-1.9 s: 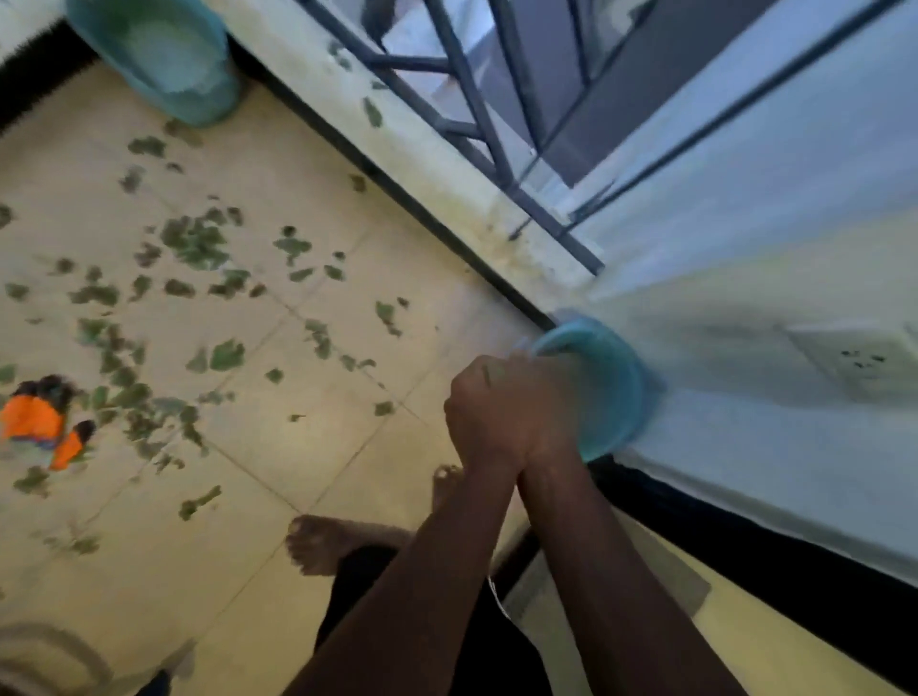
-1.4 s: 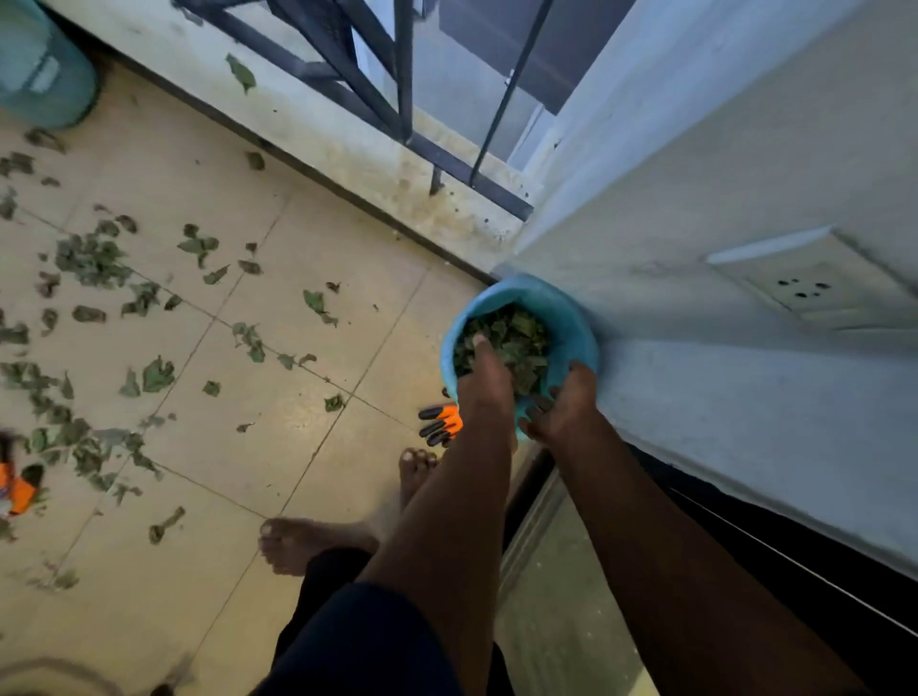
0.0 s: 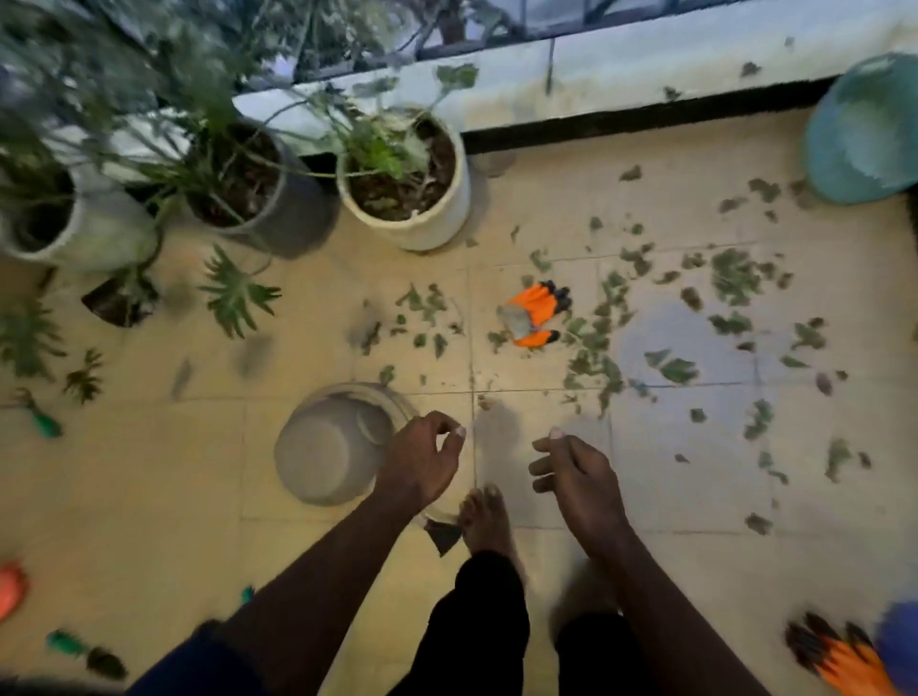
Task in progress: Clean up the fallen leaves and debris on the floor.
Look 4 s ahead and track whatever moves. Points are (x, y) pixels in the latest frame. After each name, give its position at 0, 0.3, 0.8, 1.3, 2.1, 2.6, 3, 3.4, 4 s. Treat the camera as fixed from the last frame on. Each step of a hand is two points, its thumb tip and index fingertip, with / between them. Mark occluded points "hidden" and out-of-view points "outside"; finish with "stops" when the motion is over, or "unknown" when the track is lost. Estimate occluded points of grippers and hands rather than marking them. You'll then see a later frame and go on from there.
grey watering can: (336, 449) (336, 449) (318, 446) (242, 409) (244, 384) stops
handful of dry green leaves: (416, 319) (416, 319) (416, 319) (416, 319) (416, 319) (416, 319) (415, 320) (427, 327) (439, 320)
left hand: (461, 428)/(459, 434) (406, 431)/(394, 431) (390, 399)/(365, 387) (306, 405)/(303, 396) (369, 388)/(335, 383) (381, 354)/(350, 343) (379, 302)/(352, 286) (433, 329)/(421, 296) (435, 284)/(420, 261)
right hand: (555, 428)/(532, 451) (475, 423)/(477, 443) (425, 385)/(423, 389) (360, 380)/(357, 381) (403, 346)/(399, 333) (429, 318)/(434, 286) (426, 318)/(421, 289) (431, 310)/(423, 284) (447, 293)/(449, 268)

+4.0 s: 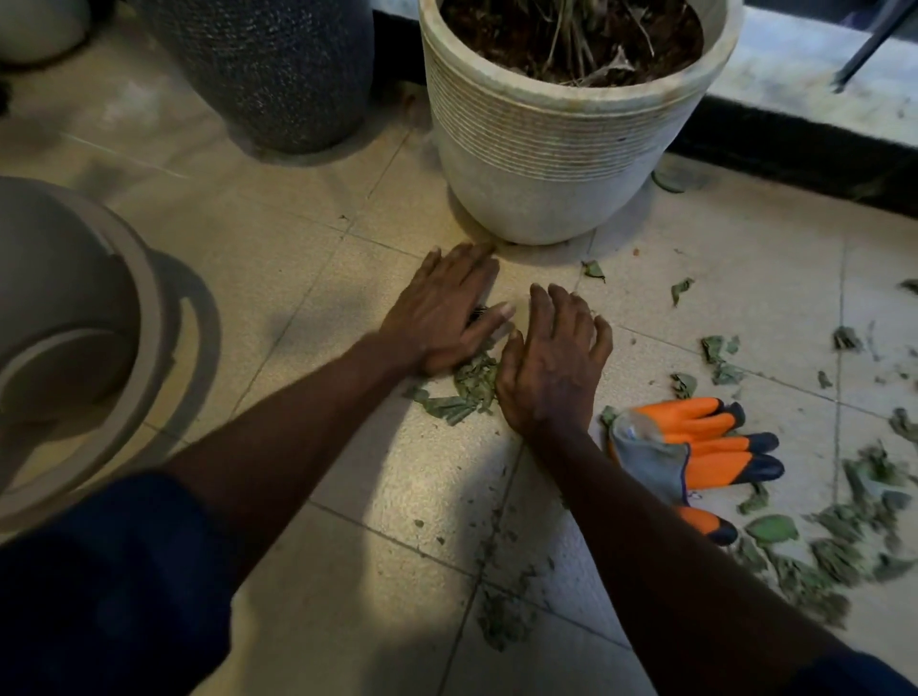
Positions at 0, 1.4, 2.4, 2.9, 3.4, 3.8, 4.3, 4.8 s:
handful of dry green leaves: (470, 380) (493, 366) (482, 378) (475, 373) (504, 325) outside hidden hidden
left hand: (506, 305)/(491, 256) (497, 372)/(483, 308) (503, 427)/(484, 315) (498, 389)/(464, 360) (498, 286)/(492, 332) outside unknown
right hand: (519, 335)/(544, 289) (619, 211)/(641, 200) (481, 406)/(490, 323) (486, 366)/(510, 363) (546, 291)/(544, 333) outside unknown

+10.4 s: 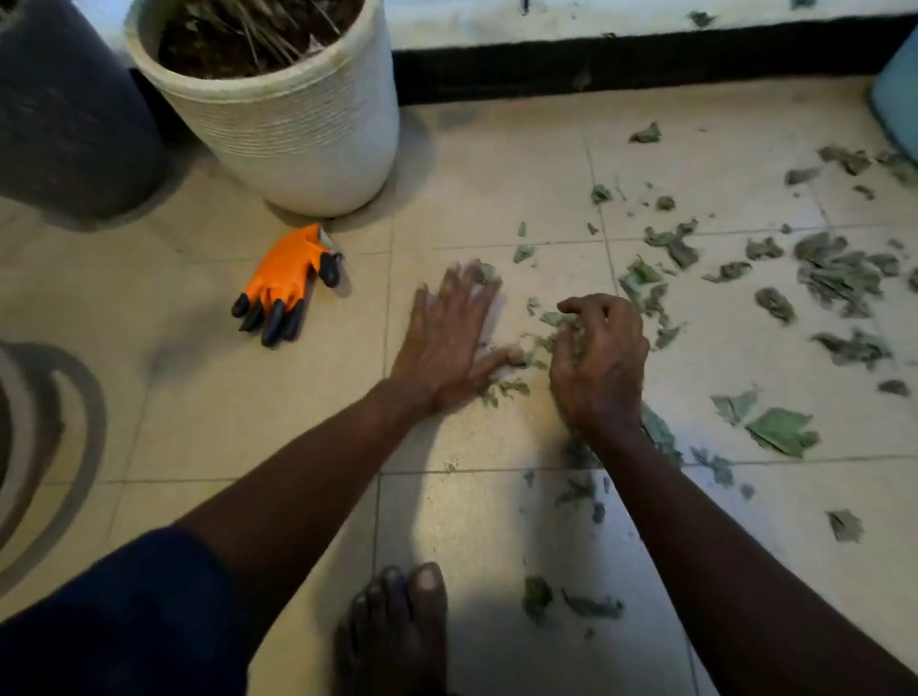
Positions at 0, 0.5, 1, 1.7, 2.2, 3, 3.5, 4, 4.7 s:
handful of dry green leaves: (610, 330) (610, 330) (610, 330) (610, 330) (567, 345) (592, 351) (608, 358) (595, 365) (616, 367)
left hand: (520, 345)/(490, 278) (509, 478)/(496, 382) (578, 687)/(620, 632) (546, 593)/(606, 524) (491, 382)/(451, 328) (547, 282)/(520, 224) (617, 398)/(599, 325) (595, 384)/(586, 335) (606, 362)/(575, 364)
right hand: (569, 331)/(570, 309) (636, 398)/(672, 367) (663, 391)/(678, 367) (674, 387)/(688, 369) (631, 389)/(669, 359) (630, 356)/(671, 330) (641, 369)/(667, 327) (605, 329)/(604, 310) (663, 309)/(660, 362)

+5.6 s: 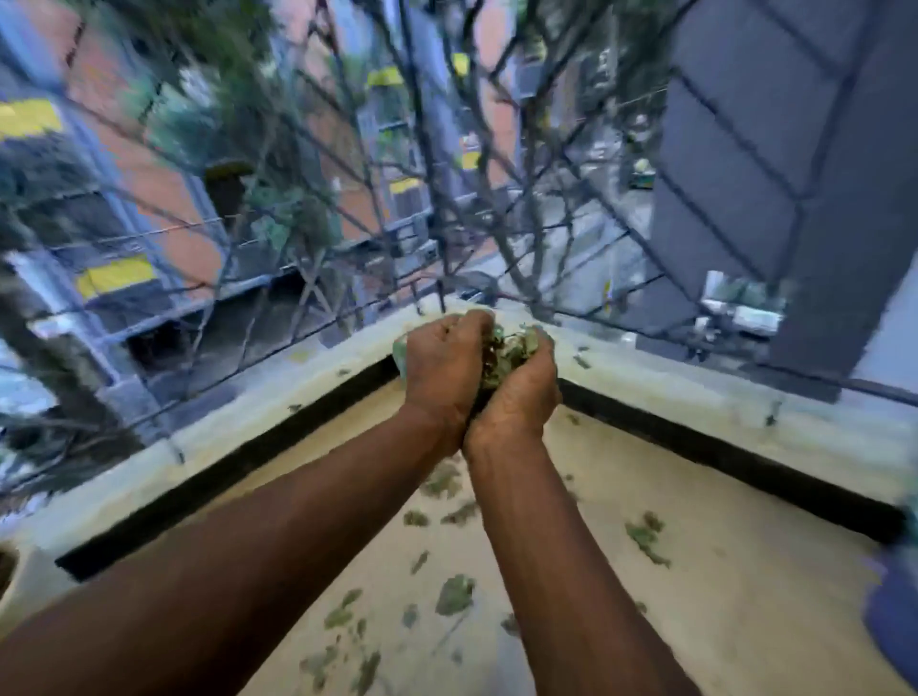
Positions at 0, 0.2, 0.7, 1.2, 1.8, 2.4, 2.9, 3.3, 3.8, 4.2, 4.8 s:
handful of dry green leaves: (505, 353) (698, 352) outside outside hidden hidden hidden hidden hidden hidden hidden
left hand: (488, 314)/(495, 337) (692, 311)/(701, 330) outside outside outside (595, 686)/(584, 626) outside/(694, 631) (631, 641)/(615, 585) (660, 673)/(660, 602) (618, 610)/(603, 557) (610, 590)/(591, 544)

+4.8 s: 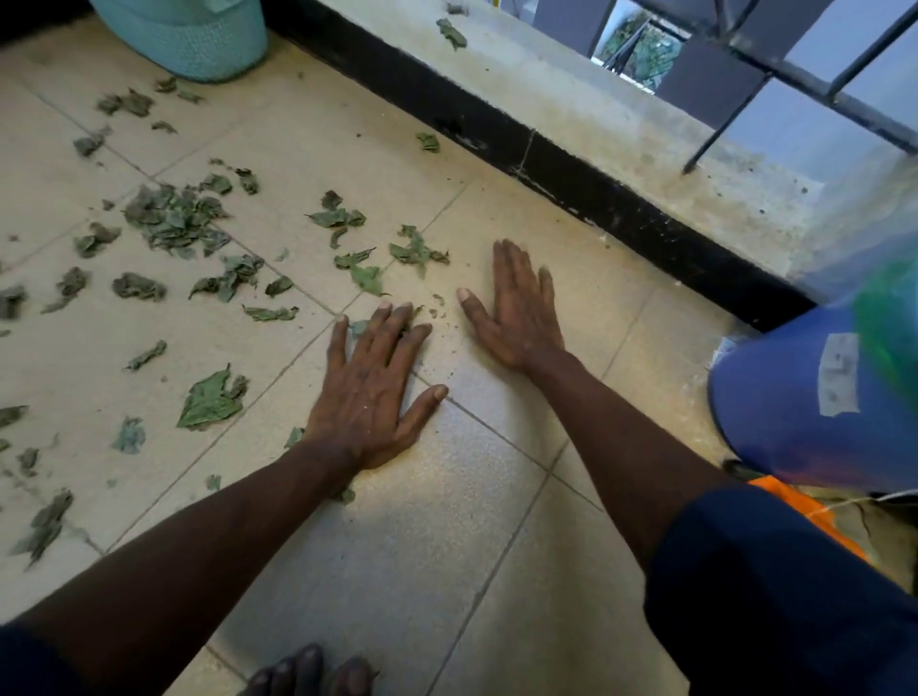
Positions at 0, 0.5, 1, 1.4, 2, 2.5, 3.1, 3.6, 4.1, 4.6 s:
handful of dry green leaves: (366, 294) (366, 294) (194, 388) (259, 371) (222, 381) (246, 375) (224, 301) (266, 58) hidden outside
left hand: (440, 382)/(422, 322) (424, 476)/(396, 380) (252, 390)/(180, 361) (308, 333)/(255, 267) (306, 383)/(281, 299) (329, 398)/(304, 330) (286, 280)/(288, 309) (356, 113)/(374, 158) outside outside
right hand: (463, 291)/(499, 245) (460, 321)/(475, 292) (288, 381)/(293, 328) (345, 253)/(379, 218) (293, 299)/(297, 274) (316, 383)/(324, 320) (325, 270)/(326, 308) (398, 153)/(366, 183) outside outside

